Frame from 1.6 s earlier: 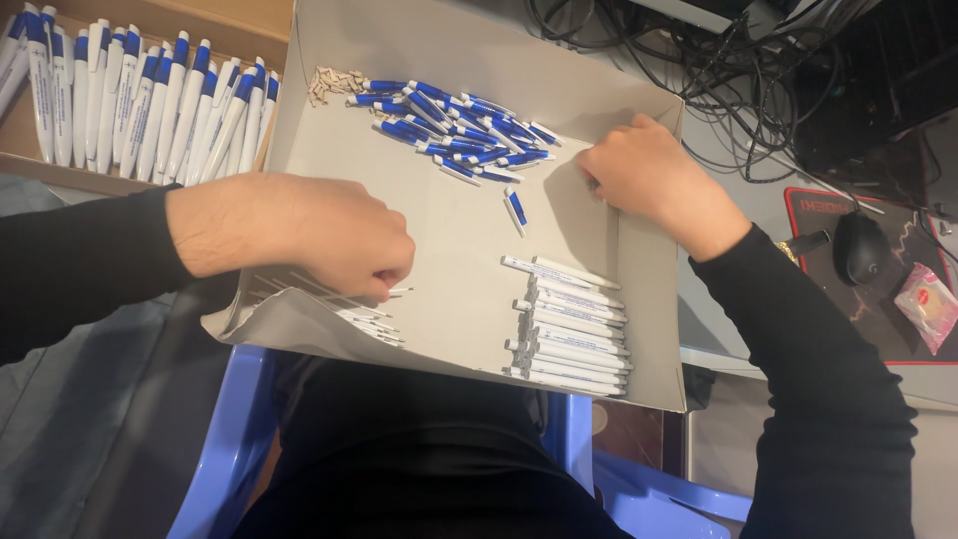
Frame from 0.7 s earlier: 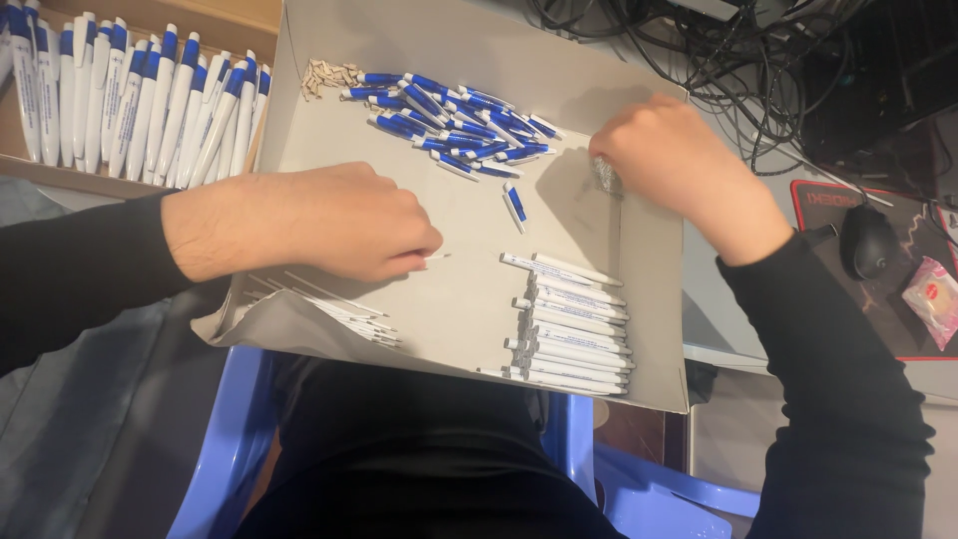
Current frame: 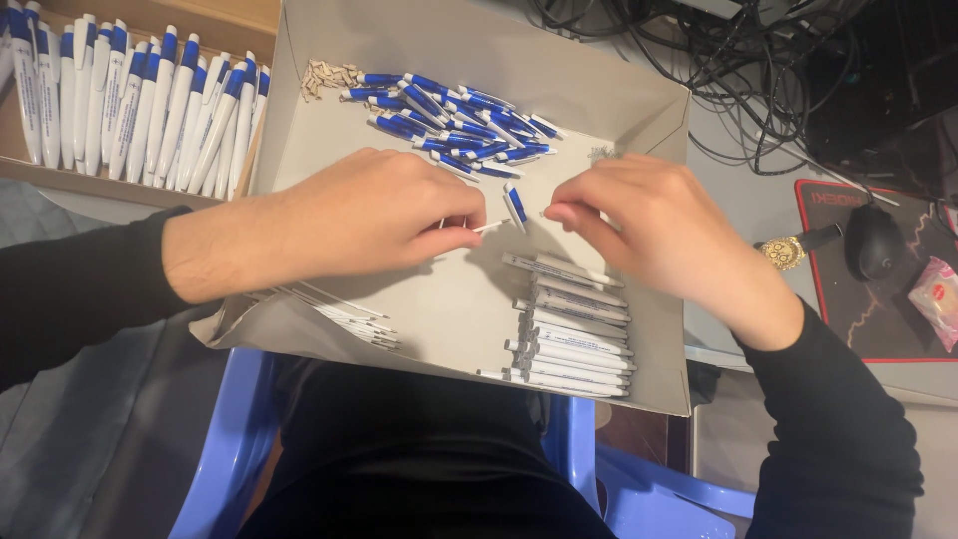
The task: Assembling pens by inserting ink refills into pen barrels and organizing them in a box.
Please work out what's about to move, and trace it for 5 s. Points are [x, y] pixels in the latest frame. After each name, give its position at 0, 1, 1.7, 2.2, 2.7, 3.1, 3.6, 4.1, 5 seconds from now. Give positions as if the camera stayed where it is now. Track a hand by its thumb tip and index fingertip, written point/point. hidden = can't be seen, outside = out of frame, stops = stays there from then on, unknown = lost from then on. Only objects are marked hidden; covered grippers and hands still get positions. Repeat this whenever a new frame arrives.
thin white ink refill: [481, 229] [490, 238] [505, 221] [480, 224] [505, 225] [504, 222] [480, 218] stops
small metal spring: [543, 214] [527, 229] [530, 223] [526, 227] [521, 224] [517, 222] [506, 218] stops
white pen barrel: [578, 271] [578, 271] hidden hidden hidden hidden hidden [577, 258] [548, 238]
left hand: [467, 237]/[466, 237] [480, 240]/[470, 251] [493, 216]/[477, 242] [495, 229]/[499, 242] [490, 223]/[477, 256] [489, 223]/[497, 231] [467, 222]/[491, 210] [464, 223]/[469, 224] [472, 214]/[472, 219]
right hand: [561, 207]/[554, 212] [547, 224]/[528, 226] [540, 225]/[520, 218] [531, 227]/[511, 223] [534, 221]/[518, 234] [531, 218]/[516, 213] [559, 253]/[537, 256] [568, 261]/[555, 249] [544, 249]/[518, 228]

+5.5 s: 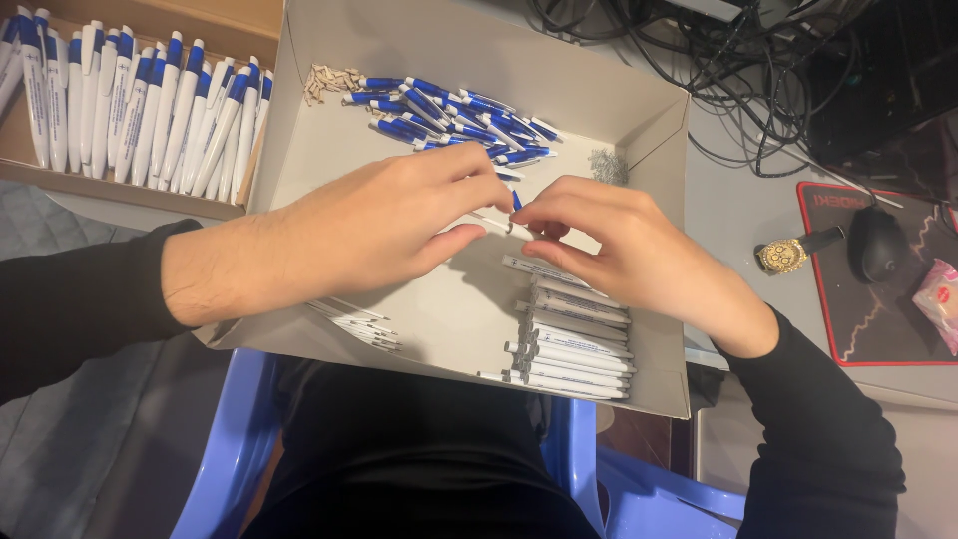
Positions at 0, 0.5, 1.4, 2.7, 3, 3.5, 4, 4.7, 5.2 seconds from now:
white pen barrel: [524, 234] [520, 235] [522, 238] [477, 276] [473, 272] [479, 270] stops
left hand: [474, 235]/[502, 214] [483, 231]/[512, 217] [497, 255]/[504, 236] [482, 261]/[483, 267] [475, 257]/[481, 260] [633, 435]/[649, 454] [618, 341]/[637, 356] [570, 194]/[588, 212] [342, 52]/[334, 63]
right hand: [528, 252]/[515, 225] [527, 251]/[517, 230] [521, 252]/[523, 234] [504, 270]/[498, 263] [500, 272]/[491, 267] [502, 257]/[486, 275] [498, 266]/[481, 259] [505, 265]/[481, 254] [498, 271]/[482, 263]

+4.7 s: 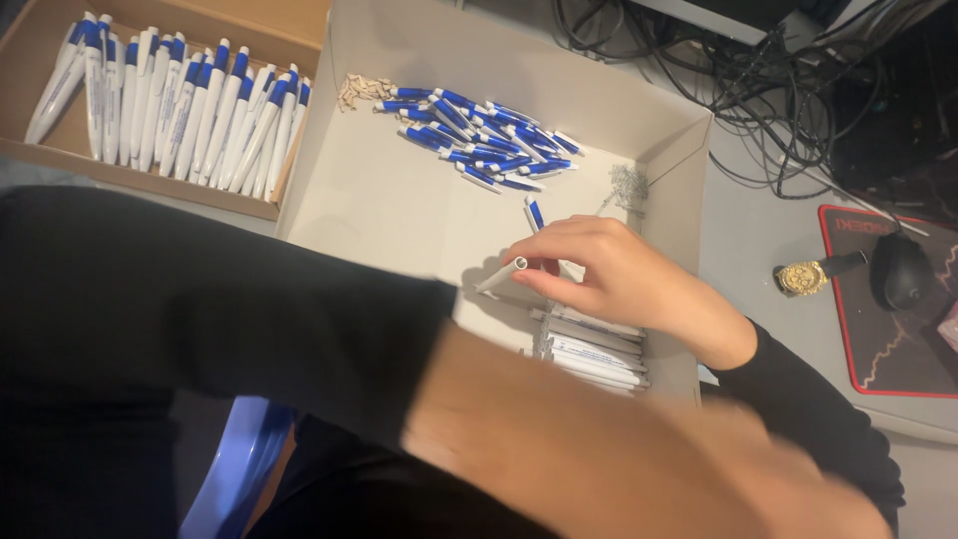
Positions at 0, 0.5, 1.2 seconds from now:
left hand: [584, 207]/[601, 224] [372, 66]/[363, 77] [336, 78]/[339, 104]

